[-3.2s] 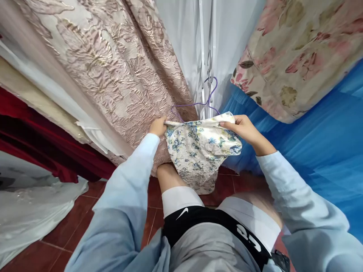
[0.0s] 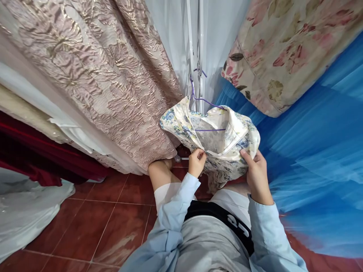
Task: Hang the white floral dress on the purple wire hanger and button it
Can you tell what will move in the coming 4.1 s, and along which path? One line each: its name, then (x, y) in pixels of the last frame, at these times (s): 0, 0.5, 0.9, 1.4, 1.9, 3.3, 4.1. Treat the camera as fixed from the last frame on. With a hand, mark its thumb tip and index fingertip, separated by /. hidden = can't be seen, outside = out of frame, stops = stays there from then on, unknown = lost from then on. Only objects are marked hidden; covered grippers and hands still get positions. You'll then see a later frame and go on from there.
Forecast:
white floral dress: (213, 144) (200, 138) (200, 138) (201, 137) (198, 139) (202, 137) (218, 157)
left hand: (206, 154)/(205, 158) (207, 177)/(202, 183) (206, 180)/(206, 176) (205, 175)/(204, 177) (196, 158)/(196, 155) (173, 134)/(175, 135) (202, 153)/(199, 156)
right hand: (243, 151)/(247, 145) (204, 172)/(208, 178) (206, 172)/(211, 179) (205, 156)/(209, 164) (195, 111)/(199, 118) (186, 149)/(185, 146) (227, 128)/(227, 133)

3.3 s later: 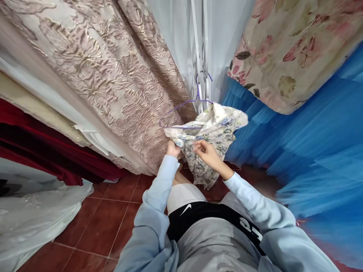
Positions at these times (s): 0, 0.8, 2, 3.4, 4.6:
white floral dress: (210, 138) (227, 157) (203, 143) (200, 138) (203, 141)
purple wire hanger: (196, 108) (196, 108) (196, 108) (186, 101) (192, 108)
left hand: (181, 136)/(183, 137) (211, 153)/(207, 157) unknown
right hand: (194, 150)/(193, 147) (235, 128)/(235, 133) (229, 116)/(231, 125) (215, 113)/(212, 122) (199, 101)/(203, 109)

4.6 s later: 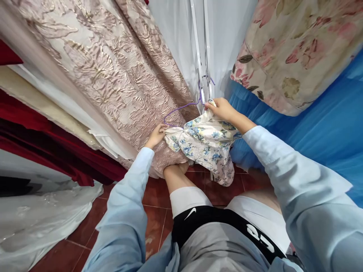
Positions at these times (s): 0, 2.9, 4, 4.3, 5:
white floral dress: (207, 144) (214, 148) (227, 142) (226, 138) (225, 137)
purple wire hanger: (196, 111) (213, 111) stops
right hand: (201, 104)/(206, 111) (230, 163)/(229, 160) (235, 163)/(234, 164) (218, 163)/(220, 170) (218, 161)/(220, 168)

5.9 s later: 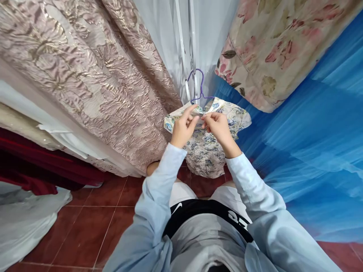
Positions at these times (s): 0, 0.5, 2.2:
white floral dress: (206, 141) (204, 138) (214, 172)
left hand: (197, 120)/(198, 118) (199, 120)/(199, 123) (208, 162)/(200, 169)
right hand: (204, 118)/(202, 121) (202, 122)/(203, 126) (215, 167)/(221, 174)

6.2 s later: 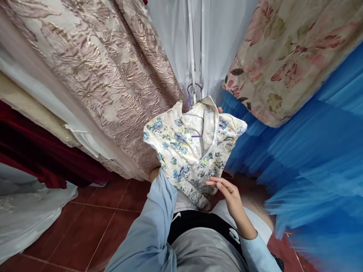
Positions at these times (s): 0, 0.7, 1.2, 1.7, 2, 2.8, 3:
white floral dress: hidden (189, 156) (200, 149) (200, 148) (201, 147) (204, 147) (204, 146)
right hand: (216, 182)/(209, 180) (198, 175)/(203, 181) (202, 181)/(207, 187) (202, 189)/(202, 182) (202, 186)/(203, 190) (204, 179)/(204, 179) (197, 144)/(196, 144)

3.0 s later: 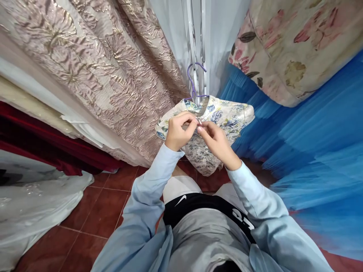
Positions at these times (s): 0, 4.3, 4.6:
white floral dress: (206, 132) hidden (207, 153)

